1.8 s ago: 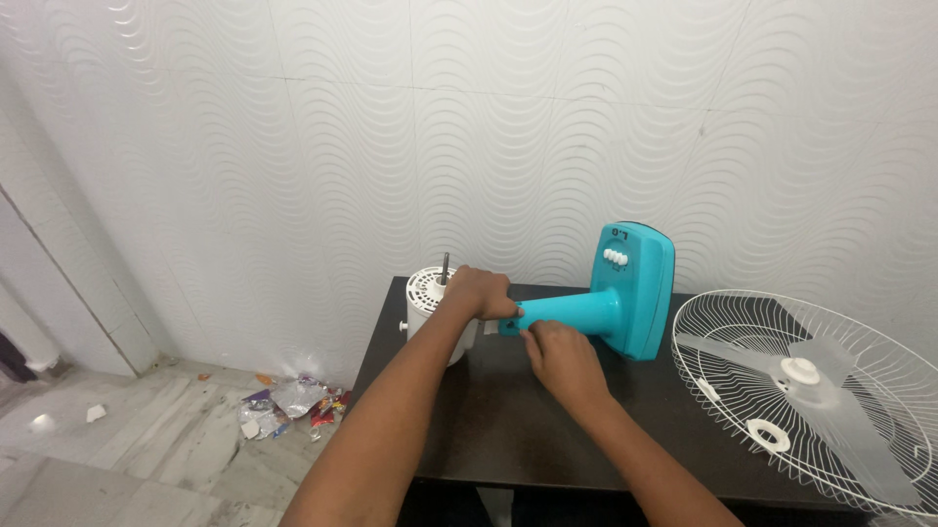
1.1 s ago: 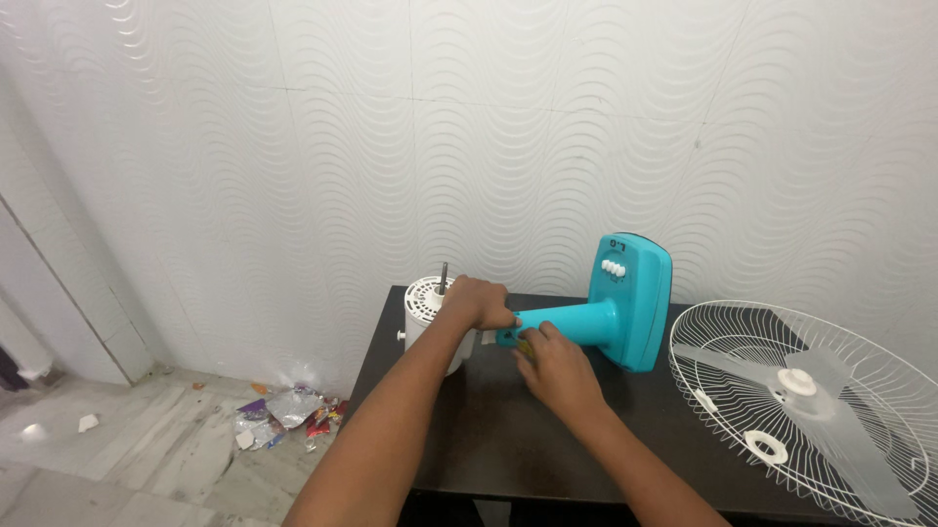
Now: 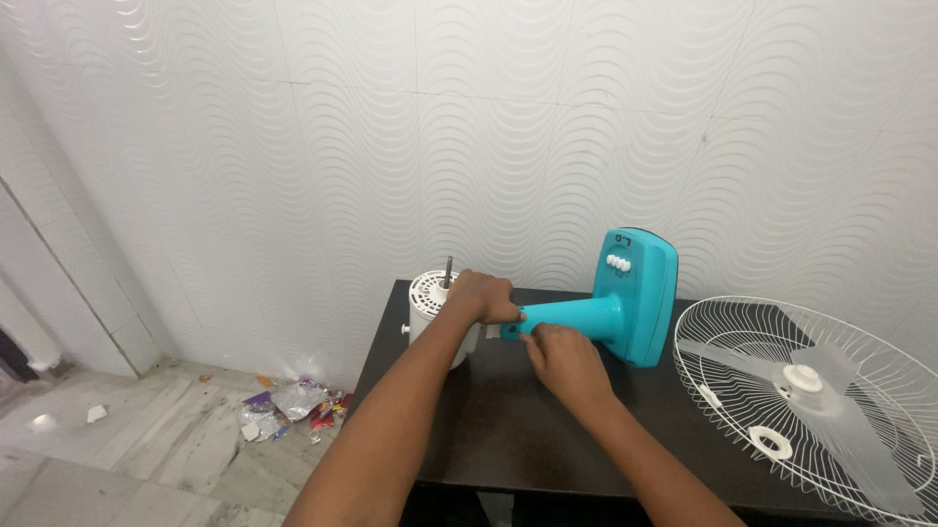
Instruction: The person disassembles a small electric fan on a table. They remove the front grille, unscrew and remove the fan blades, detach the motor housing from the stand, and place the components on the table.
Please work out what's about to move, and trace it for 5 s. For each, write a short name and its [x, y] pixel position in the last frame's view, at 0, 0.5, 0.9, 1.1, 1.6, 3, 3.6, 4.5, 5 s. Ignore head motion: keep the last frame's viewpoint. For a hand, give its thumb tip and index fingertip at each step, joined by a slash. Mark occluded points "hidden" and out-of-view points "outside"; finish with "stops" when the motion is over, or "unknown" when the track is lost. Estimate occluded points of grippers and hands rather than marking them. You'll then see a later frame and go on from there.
left hand: [520, 321]/[497, 307] [521, 321]/[498, 306] [520, 322]/[495, 312] [519, 321]/[495, 310] [521, 320]/[496, 309] [521, 322]/[497, 309] [535, 336]/[509, 314] [532, 367]/[520, 327] [532, 366]/[520, 328]
right hand: [523, 339]/[536, 343] [525, 341]/[535, 342] [524, 337]/[540, 349] [526, 347]/[527, 338] [529, 346]/[528, 335] [530, 358]/[522, 339] [525, 356]/[535, 357] [526, 376]/[533, 366] [524, 380]/[530, 371]

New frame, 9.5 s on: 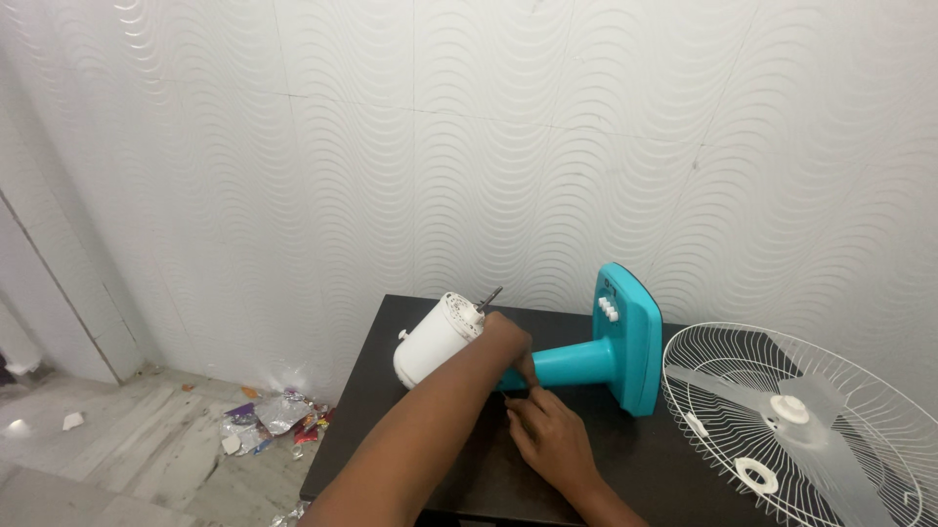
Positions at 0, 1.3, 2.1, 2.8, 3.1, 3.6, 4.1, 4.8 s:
left hand: [535, 400]/[513, 359] [523, 370]/[526, 357] [531, 364]/[548, 320] [522, 355]/[522, 308] [497, 366]/[460, 303] [492, 376]/[456, 317] [492, 383]/[455, 322] [490, 385]/[454, 324]
right hand: [511, 417]/[509, 403] [537, 391]/[547, 344] [536, 373]/[542, 361] [538, 371]/[543, 360] [553, 389]/[559, 377] [708, 459]/[713, 444] [695, 402]/[696, 397] [688, 404]/[689, 400]

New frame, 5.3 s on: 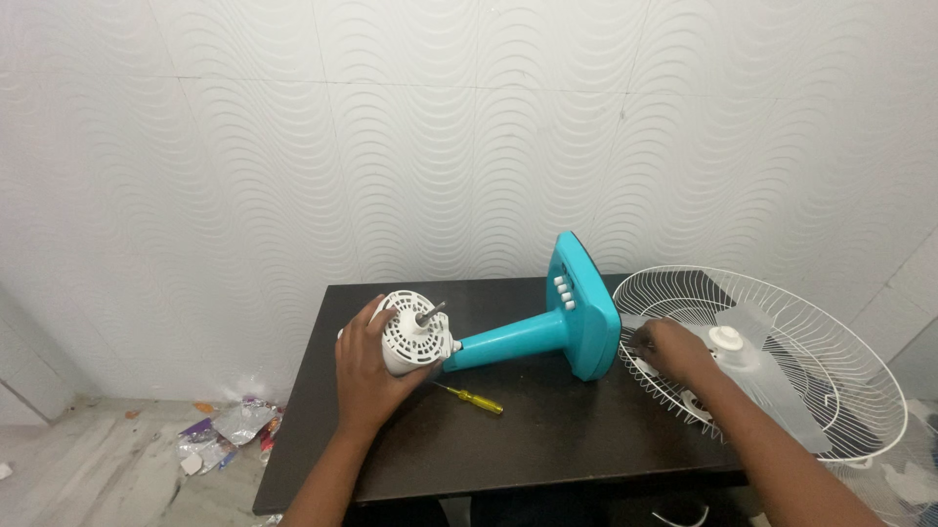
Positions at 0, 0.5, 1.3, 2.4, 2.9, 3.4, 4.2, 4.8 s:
teal fan stand with white motor housing: [522, 337] [518, 340] [500, 311] [499, 307] [501, 306] [494, 304] [495, 309] [497, 311]
yellow-handled screwdriver: [471, 397] [471, 397] [471, 397] [471, 397] [471, 397] [471, 397] [474, 365] [472, 386]
left hand: [441, 364]/[393, 309] [439, 365]/[392, 310] [393, 334]/[324, 303] [417, 333]/[391, 297] [433, 335]/[420, 312] [441, 328]/[424, 302] [447, 331]/[424, 309] [453, 336]/[425, 306]
right hand: [636, 351]/[634, 348] [628, 300]/[601, 291] [554, 337]/[570, 331] [551, 338]/[566, 322] [553, 340]/[571, 326] [524, 369]/[538, 361] [480, 372]/[475, 356] [471, 391]/[472, 379]

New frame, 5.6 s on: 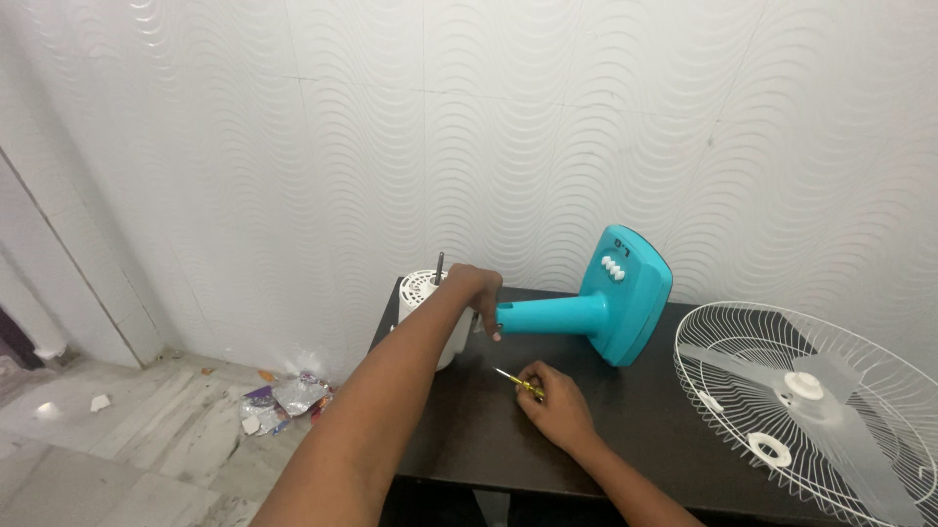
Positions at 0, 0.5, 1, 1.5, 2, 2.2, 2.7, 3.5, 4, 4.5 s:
yellow-handled screwdriver: [525, 385] [523, 379] [535, 372] [533, 375] [530, 378] [530, 378] [504, 349] stops
right hand: [519, 391]/[525, 381] [521, 386]/[525, 377] [521, 383]/[525, 381] [521, 383]/[525, 383] [518, 385]/[521, 380] [519, 386]/[519, 380] [512, 357]/[515, 336] [504, 344]/[505, 333] stops

